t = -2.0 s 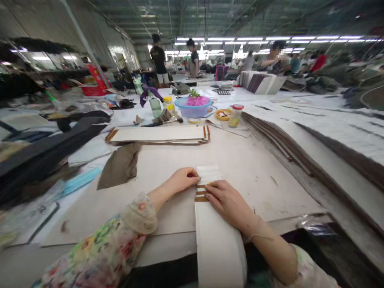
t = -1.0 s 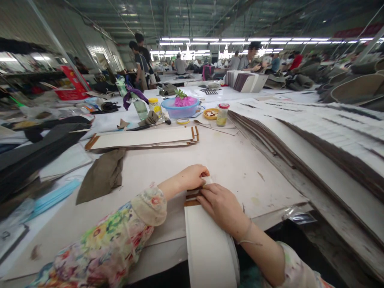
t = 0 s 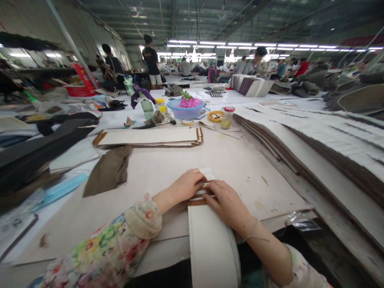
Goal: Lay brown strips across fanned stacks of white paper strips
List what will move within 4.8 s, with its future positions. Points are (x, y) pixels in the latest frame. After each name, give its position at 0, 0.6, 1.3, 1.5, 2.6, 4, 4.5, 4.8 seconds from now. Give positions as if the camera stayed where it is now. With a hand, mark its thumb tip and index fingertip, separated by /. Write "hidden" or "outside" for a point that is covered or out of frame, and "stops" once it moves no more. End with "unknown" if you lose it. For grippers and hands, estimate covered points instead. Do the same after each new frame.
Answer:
left hand: (205, 185)/(207, 184) (201, 185)/(201, 188) (194, 191)/(196, 186) (193, 191)/(195, 189) (200, 197)/(194, 191) (190, 179)/(193, 181) (205, 169)/(207, 171) (212, 174)/(216, 171)
right hand: (207, 196)/(205, 193) (203, 191)/(202, 187) (197, 190)/(196, 187) (197, 190)/(198, 192) (212, 180)/(211, 187) (203, 204)/(199, 192) stops

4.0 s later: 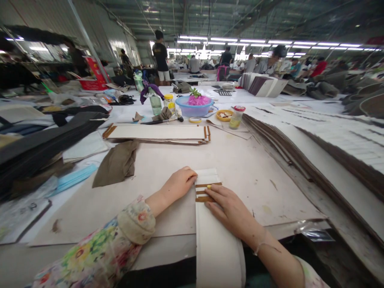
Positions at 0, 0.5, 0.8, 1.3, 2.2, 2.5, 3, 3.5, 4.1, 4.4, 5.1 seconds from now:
left hand: (196, 177)/(199, 179) (212, 168)/(214, 171) (219, 174)/(223, 171) (213, 178)/(218, 180) (207, 181)/(210, 179) (205, 182)/(207, 179) (202, 187)/(202, 179) (200, 188)/(198, 184) (193, 174)/(195, 174) (206, 164)/(198, 170) (209, 175)/(214, 172)
right hand: (209, 204)/(205, 191) (208, 203)/(204, 192) (209, 203)/(204, 193) (209, 203)/(203, 192) (211, 188)/(212, 177) (207, 188)/(208, 178) (205, 189)/(208, 185) (197, 190)/(199, 184) (201, 187)/(202, 190) stops

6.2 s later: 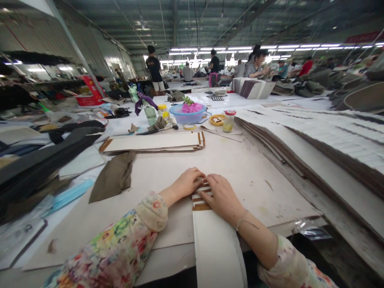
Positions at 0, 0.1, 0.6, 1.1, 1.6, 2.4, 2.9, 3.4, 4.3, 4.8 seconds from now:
fanned stack of white strips with brown ends: (216, 238) (216, 239) (216, 236) (217, 236) (215, 236) (215, 235) (214, 232) (213, 230) (215, 235) (185, 219)
left hand: (204, 181)/(206, 179) (200, 182)/(202, 177) (199, 183)/(200, 181) (194, 185)/(195, 180) (191, 186)/(195, 183) (204, 213)/(195, 182) (206, 213)/(202, 187) (206, 212)/(204, 198) (209, 209)/(209, 197) (159, 168)/(168, 161)
right hand: (201, 192)/(203, 184) (201, 191)/(204, 175) (195, 191)/(199, 180) (195, 192)/(197, 182) (194, 192)/(195, 185) (214, 167)/(209, 168) (213, 169)/(210, 177) (216, 167)/(208, 173) (217, 165)/(205, 171) unknown

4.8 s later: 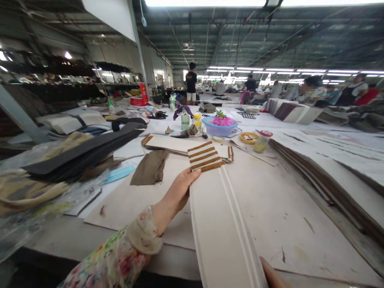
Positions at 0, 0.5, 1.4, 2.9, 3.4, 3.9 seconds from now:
fanned stack of white strips with brown ends: (221, 224) (214, 194) (246, 203) hidden (184, 145) (184, 145)
fanned stack of white strips: (339, 184) (339, 184) (339, 184) (339, 184) (339, 184) outside
left hand: (202, 170)/(207, 166) (135, 151)/(154, 153) (179, 201)/(181, 188) unknown

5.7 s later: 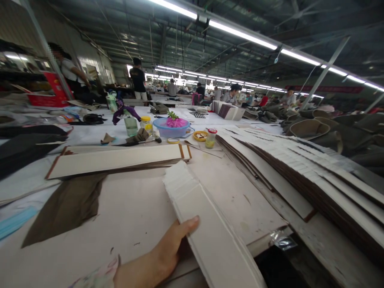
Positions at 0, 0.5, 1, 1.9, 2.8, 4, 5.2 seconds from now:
fanned stack of white strips: (207, 228) (195, 239) (199, 255) (196, 259) (195, 263) (198, 263) (195, 267)
left hand: (197, 217)/(206, 213) (187, 218)/(194, 222) (198, 246)/(203, 229) (189, 235)/(188, 214) (195, 233)/(196, 226) (199, 236)/(204, 234) (187, 247)/(186, 236)

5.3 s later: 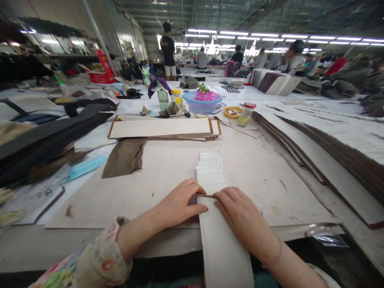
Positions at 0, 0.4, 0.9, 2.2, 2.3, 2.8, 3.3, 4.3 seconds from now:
left hand: (207, 209)/(207, 197) (209, 210)/(205, 206) (195, 204)/(203, 200) (210, 187)/(208, 191) (211, 185)/(211, 190) (218, 192)/(232, 182) (222, 191)/(228, 194) (214, 194)/(217, 192)
right hand: (219, 204)/(214, 201) (220, 208)/(206, 204) (212, 212)/(205, 201) (221, 209)/(217, 197) (221, 209)/(217, 197) (223, 209)/(218, 201) (223, 208)/(219, 208) (220, 198)/(219, 190)

